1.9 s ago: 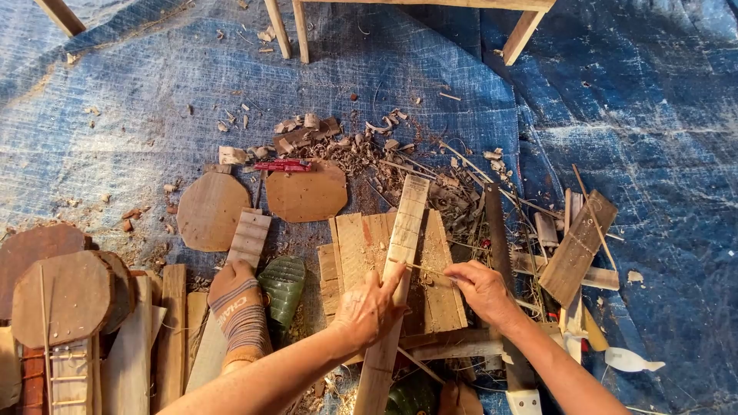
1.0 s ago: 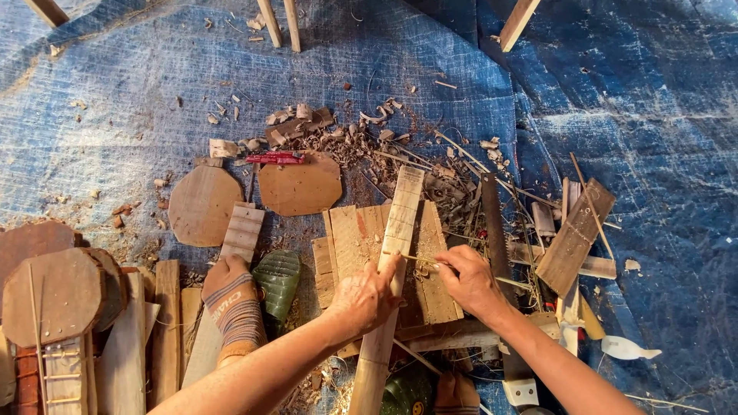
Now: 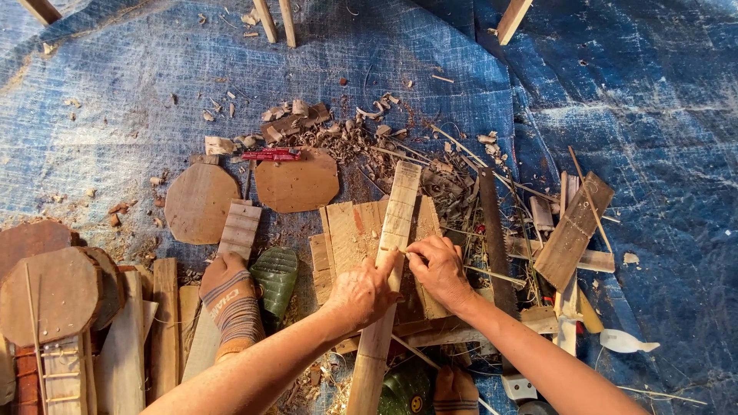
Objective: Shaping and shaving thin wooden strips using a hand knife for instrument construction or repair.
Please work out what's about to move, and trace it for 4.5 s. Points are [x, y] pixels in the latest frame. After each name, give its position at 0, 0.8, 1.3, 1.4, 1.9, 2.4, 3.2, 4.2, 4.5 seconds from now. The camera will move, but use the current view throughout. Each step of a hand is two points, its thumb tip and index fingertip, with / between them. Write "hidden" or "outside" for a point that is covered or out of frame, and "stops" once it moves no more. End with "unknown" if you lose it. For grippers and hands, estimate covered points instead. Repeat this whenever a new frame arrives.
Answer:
thin bamboo strip: [457, 266] [434, 270] [441, 274] [441, 275] [500, 305] [447, 217] outside outside outside
curved hooked knife: hidden hidden hidden hidden hidden hidden [512, 302] outside outside
left hand: [397, 297]/[393, 255] [403, 266]/[396, 259] [405, 263]/[412, 250] [409, 268]/[414, 261] [407, 289]/[411, 292] [357, 271]/[364, 251] [151, 385]/[167, 352] outside outside
right hand: [410, 256]/[408, 254] [424, 265]/[417, 257] [430, 279]/[424, 274] [433, 283]/[426, 279] [432, 293]/[424, 294] [472, 261]/[470, 250] [511, 353]/[526, 326] outside outside

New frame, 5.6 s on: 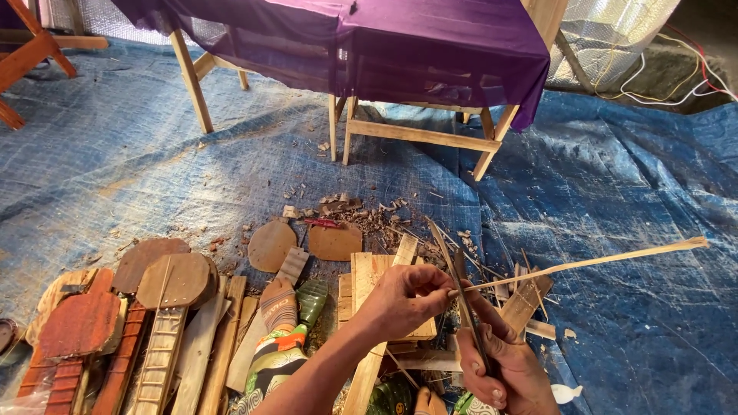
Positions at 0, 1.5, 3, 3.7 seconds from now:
thin bamboo strip: [579, 264] [598, 295] [601, 305] [609, 296]
curved hooked knife: [461, 297] [466, 310] [479, 315] [481, 308]
left hand: [453, 299]/[455, 301] [453, 326]/[458, 324] [470, 328]/[469, 326] [476, 317]/[473, 335]
right hand: [483, 326]/[463, 289] [489, 340]/[476, 310] [500, 339]/[486, 310] [505, 340]/[490, 310]

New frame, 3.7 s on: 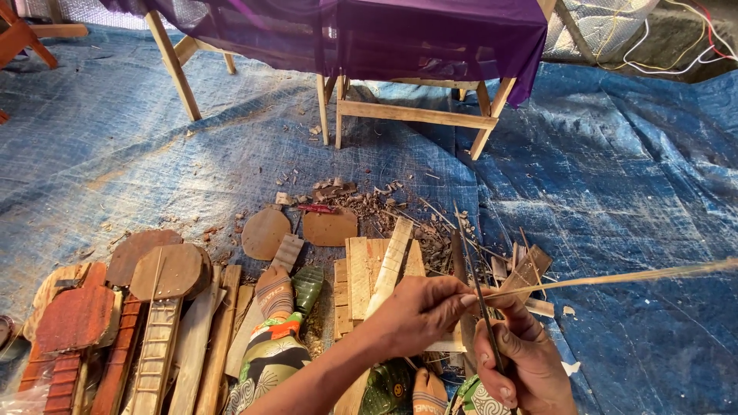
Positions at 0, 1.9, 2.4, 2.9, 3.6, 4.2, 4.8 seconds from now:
thin bamboo strip: [609, 279] [582, 275] [583, 274] [592, 275] [621, 283] [627, 281] [440, 138]
curved hooked knife: [479, 294] [493, 278] [491, 279] [490, 285] [488, 289] [492, 290] [482, 288]
left hand: [473, 303]/[470, 321] [441, 389]/[425, 389] unknown
right hand: [503, 326]/[488, 296] [516, 302]/[505, 290] [512, 303]/[502, 290] [510, 309]/[503, 292] [509, 320]/[499, 293] [514, 321]/[504, 310] [493, 318]/[488, 282]

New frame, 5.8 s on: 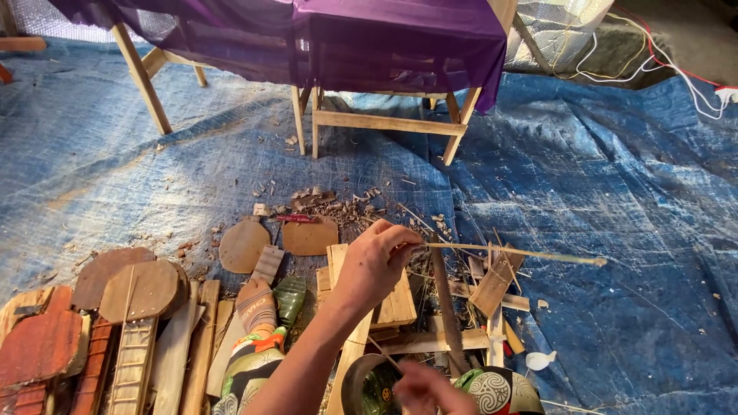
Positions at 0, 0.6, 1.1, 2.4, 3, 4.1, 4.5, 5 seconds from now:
thin bamboo strip: [510, 250] [492, 321] [494, 315] [503, 318] [500, 301] [483, 291] [484, 288] [504, 326]
left hand: [413, 246]/[419, 241] [443, 276]/[443, 264] [466, 274]/[466, 269] [456, 256]/[461, 280] [494, 296]/[498, 278] [446, 256]/[461, 271] [467, 278]/[472, 275] [474, 277]/[463, 285]
right hand: [404, 382]/[415, 366] [455, 297]/[454, 279] [470, 296]/[468, 289] [471, 307]/[469, 293] [488, 310]/[486, 291] [484, 304]/[486, 288] [484, 303]/[488, 288] [510, 303]/[510, 292]

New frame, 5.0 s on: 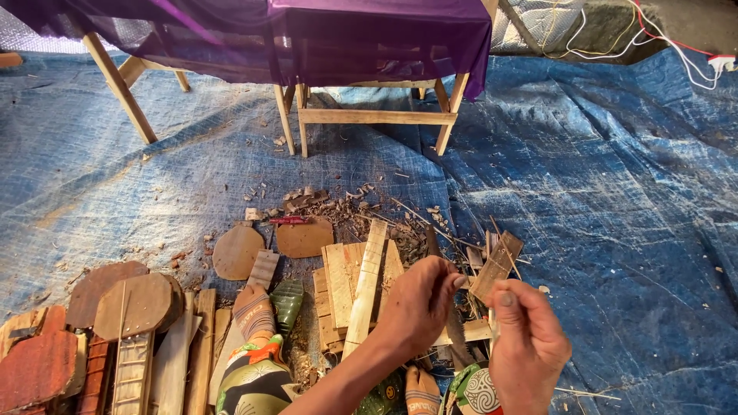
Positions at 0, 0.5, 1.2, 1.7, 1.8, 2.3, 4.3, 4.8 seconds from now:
thin bamboo strip: [494, 323] [486, 290] [474, 287] [475, 282] [475, 283] [468, 279] [474, 202] [551, 254]
curved hooked knife: hidden hidden hidden hidden hidden hidden [449, 322] [476, 290]
left hand: [460, 275]/[451, 283] [451, 288]/[454, 276] [471, 295]/[474, 278] [474, 296]/[474, 286] [473, 296]/[473, 286] [471, 286]/[472, 284] [399, 239]/[405, 240] [452, 286]/[454, 274]
right hand: [499, 299]/[498, 287] [489, 303]/[492, 280] [476, 310]/[478, 293] [479, 309]/[480, 291] [479, 307]/[480, 291] [472, 306]/[468, 290] [463, 392]/[450, 363] [487, 327]/[490, 278]

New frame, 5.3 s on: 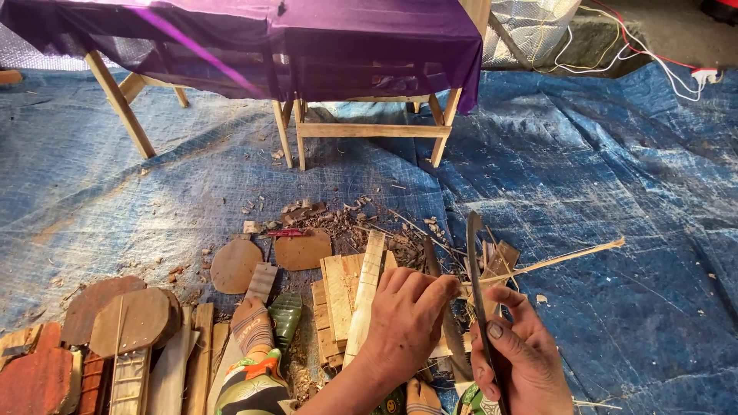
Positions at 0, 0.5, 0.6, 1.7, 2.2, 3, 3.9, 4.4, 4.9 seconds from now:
thin bamboo strip: [540, 264] [539, 262] [539, 263] [472, 236] [527, 278] [561, 297] [546, 292] [556, 294] [553, 294]
curved hooked knife: [477, 297] [487, 295] [483, 296] [533, 295] [470, 313] stops
left hand: [453, 292]/[453, 283] [453, 292]/[452, 280] [450, 295]/[454, 279] [409, 271]/[416, 273] [435, 303]/[439, 306] [449, 309]/[449, 317] [444, 307]/[447, 313] [454, 311]/[452, 327] [455, 310]/[456, 320]
right hand: [492, 327]/[490, 289] [503, 323]/[494, 289] [501, 325]/[495, 288] [548, 335]/[502, 309] [491, 346]/[458, 301] [500, 348]/[476, 312] [496, 344]/[483, 314] [495, 342]/[478, 311] [495, 341]/[471, 304]

